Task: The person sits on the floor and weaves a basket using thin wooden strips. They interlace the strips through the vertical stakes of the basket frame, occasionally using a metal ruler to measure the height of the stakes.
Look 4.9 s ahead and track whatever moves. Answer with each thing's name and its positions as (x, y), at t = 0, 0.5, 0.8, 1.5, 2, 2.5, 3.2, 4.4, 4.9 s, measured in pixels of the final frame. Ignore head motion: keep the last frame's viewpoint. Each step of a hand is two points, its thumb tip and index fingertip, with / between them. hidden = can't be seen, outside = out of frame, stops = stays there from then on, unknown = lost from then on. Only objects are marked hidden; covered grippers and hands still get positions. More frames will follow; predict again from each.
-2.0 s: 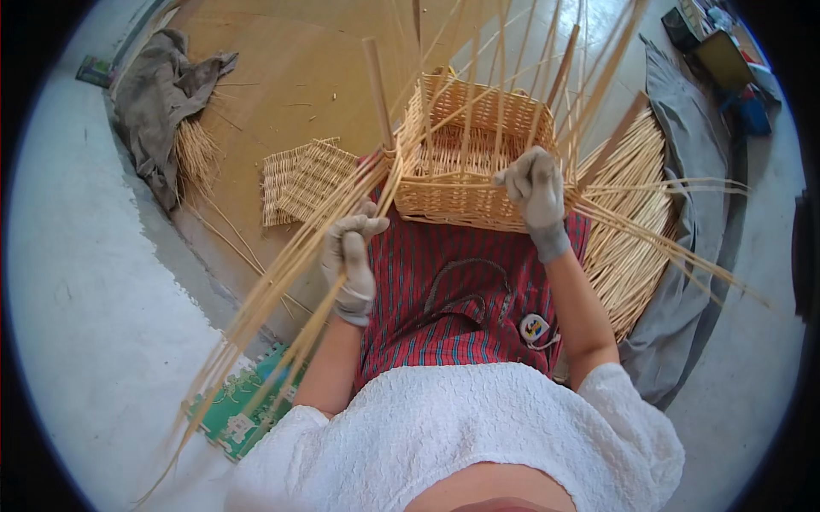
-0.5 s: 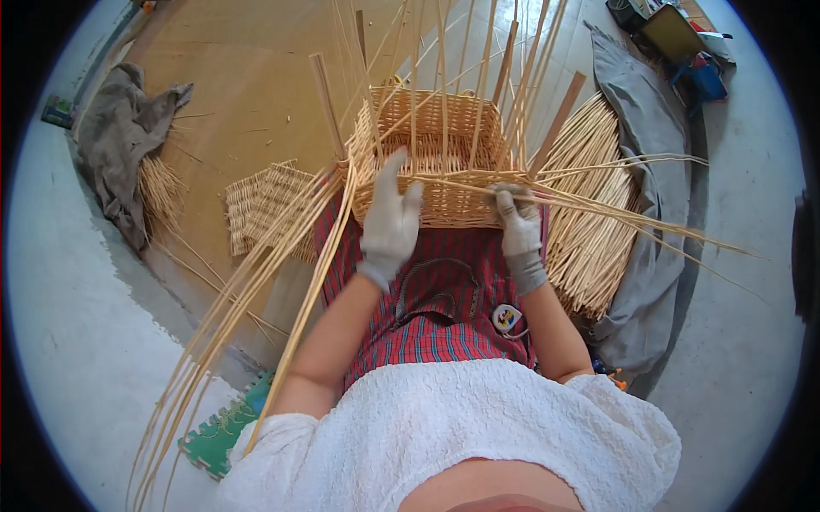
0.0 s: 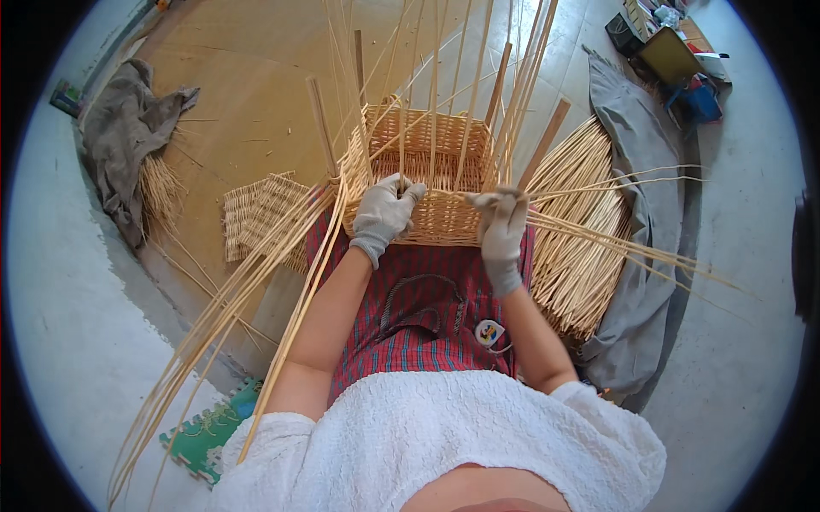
left hand: (420, 187)/(414, 196) (467, 185)/(458, 187) (471, 183)/(461, 177) (351, 228)/(334, 206) (356, 227)/(335, 201) (348, 228)/(330, 209) (389, 173)/(389, 178) (440, 178)/(432, 163) (475, 213)/(495, 181)
right hand: (502, 195)/(500, 180) (494, 143)/(498, 116) (519, 241)/(511, 235) (350, 133)/(383, 111) (344, 102)/(363, 77) (416, 158)/(401, 159) (402, 113)/(397, 84) (553, 211)/(551, 200) (532, 169)/(548, 142)

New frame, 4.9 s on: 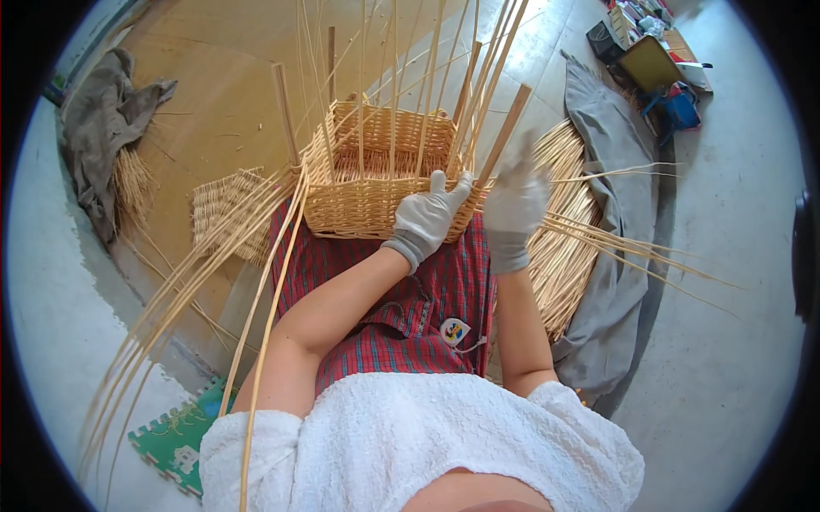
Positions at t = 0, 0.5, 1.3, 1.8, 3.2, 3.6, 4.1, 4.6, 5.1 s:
left hand: (443, 208)/(465, 176) (288, 218)/(282, 216) (278, 209)/(269, 201) (305, 219)/(296, 188) (333, 175)/(316, 159) (333, 213)/(325, 197) (381, 172)/(380, 186) (376, 173)/(370, 167) (429, 166)/(422, 173)
right hand: (503, 165)/(522, 138) (326, 290)/(309, 287) (283, 325)/(258, 318) (306, 362)/(313, 341) (363, 90)/(374, 48) (463, 187)/(458, 182) (433, 160)/(439, 144) (489, 186)/(488, 177) (491, 140)/(512, 113)

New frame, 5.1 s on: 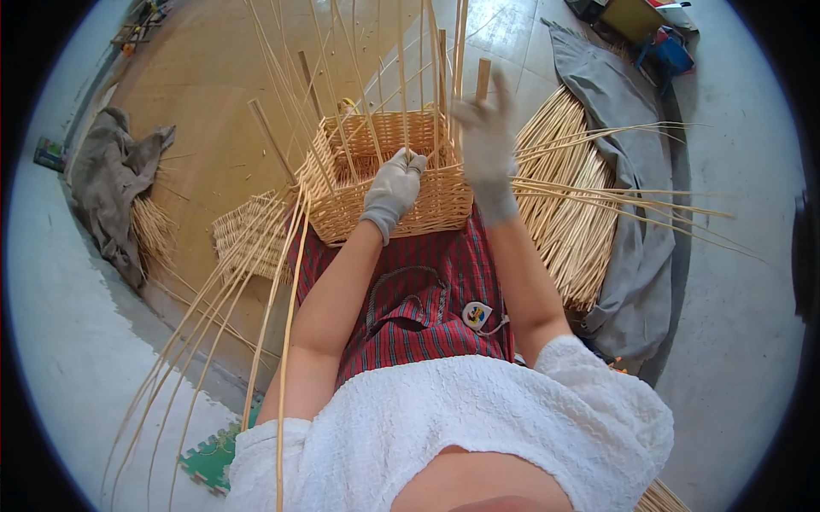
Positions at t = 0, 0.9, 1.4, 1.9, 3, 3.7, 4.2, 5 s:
left hand: (421, 161)/(416, 169) (297, 230)/(297, 226) (328, 226)/(319, 212) (355, 182)/(352, 184) (388, 164)/(384, 151) (442, 175)/(433, 159) (450, 186)/(457, 149) (448, 177)/(441, 155)
right hand: (467, 122)/(481, 91) (281, 323)/(246, 309) (416, 154)/(421, 144) (416, 147)/(415, 120) (517, 175)/(519, 164) (546, 121)/(545, 110) (445, 190)/(443, 177) (462, 149)/(474, 145)

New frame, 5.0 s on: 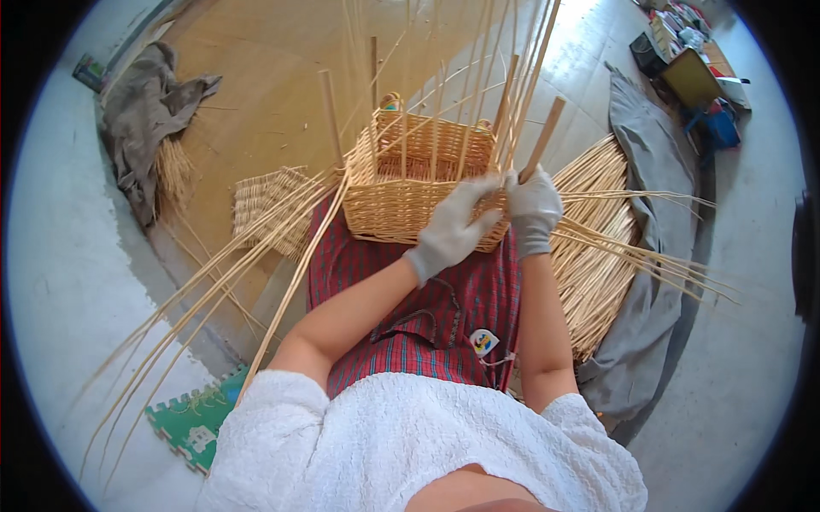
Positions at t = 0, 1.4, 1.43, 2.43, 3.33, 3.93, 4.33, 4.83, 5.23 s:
woven wicker basket: (423, 179) (415, 171) (416, 171) (430, 179) (430, 182) (436, 186) (442, 184) (440, 185) (427, 180)
left hand: (496, 203)/(494, 178) (380, 182)/(365, 148) (380, 178)/(366, 148) (423, 175)/(416, 185) (472, 172)/(464, 175) (348, 215)/(337, 193) (352, 212)/(341, 179) (357, 212)/(341, 187) (361, 209)/(350, 186)
right hand: (513, 176)/(524, 175) (466, 152)/(462, 141) (446, 127)/(443, 113) (463, 135)/(469, 113) (540, 184)/(545, 165) (366, 156)/(415, 128) (357, 115)/(390, 102) (366, 113)/(350, 113) (467, 167)/(452, 164)

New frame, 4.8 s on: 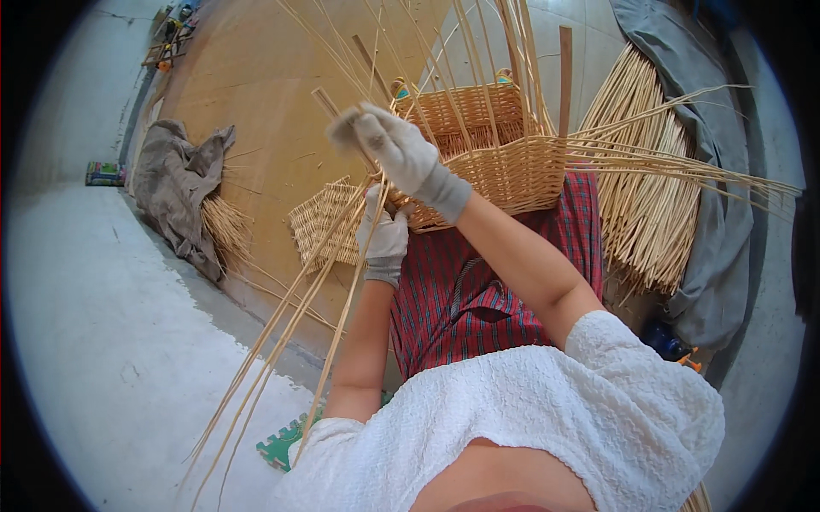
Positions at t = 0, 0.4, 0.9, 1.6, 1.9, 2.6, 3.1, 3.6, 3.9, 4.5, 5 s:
woven wicker basket: (479, 156) (462, 158) stops
left hand: (409, 209)/(384, 190) (409, 207)/(390, 189) (428, 159)/(425, 151) (467, 139)/(462, 132) (480, 139)/(474, 143) (522, 123)/(519, 128) (547, 159)/(515, 130) (513, 76)/(504, 53) (533, 164)/(527, 137) (383, 206)/(376, 194) (414, 187)/(401, 163)
right hand: (367, 123)/(355, 126) (496, 133)/(480, 135) (456, 100)/(446, 77) (532, 129)/(531, 115) (549, 99)/(543, 81) (566, 67)/(571, 34) (516, 171)/(515, 139) (535, 123)/(551, 116) (544, 114)/(556, 109) (378, 283)/(382, 269) (505, 158)/(499, 150)

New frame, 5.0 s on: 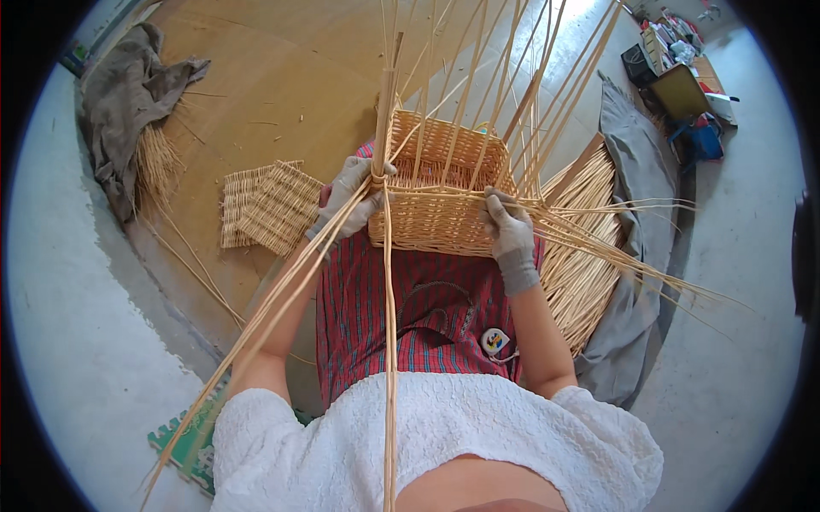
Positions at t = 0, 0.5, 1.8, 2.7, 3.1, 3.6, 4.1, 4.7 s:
left hand: (389, 198)/(387, 171) (386, 183)/(375, 165) (486, 176)/(480, 176) (349, 190)/(341, 182) (348, 195)/(355, 203) (403, 176)/(406, 145) (409, 167)/(417, 157) (446, 201)/(466, 170)
right hand: (485, 203)/(481, 194) (467, 119)/(483, 83) (553, 184)/(562, 165) (378, 272)/(362, 251) (376, 283)/(353, 287) (490, 161)/(500, 155) (444, 101)/(457, 63) (532, 157)/(547, 133)

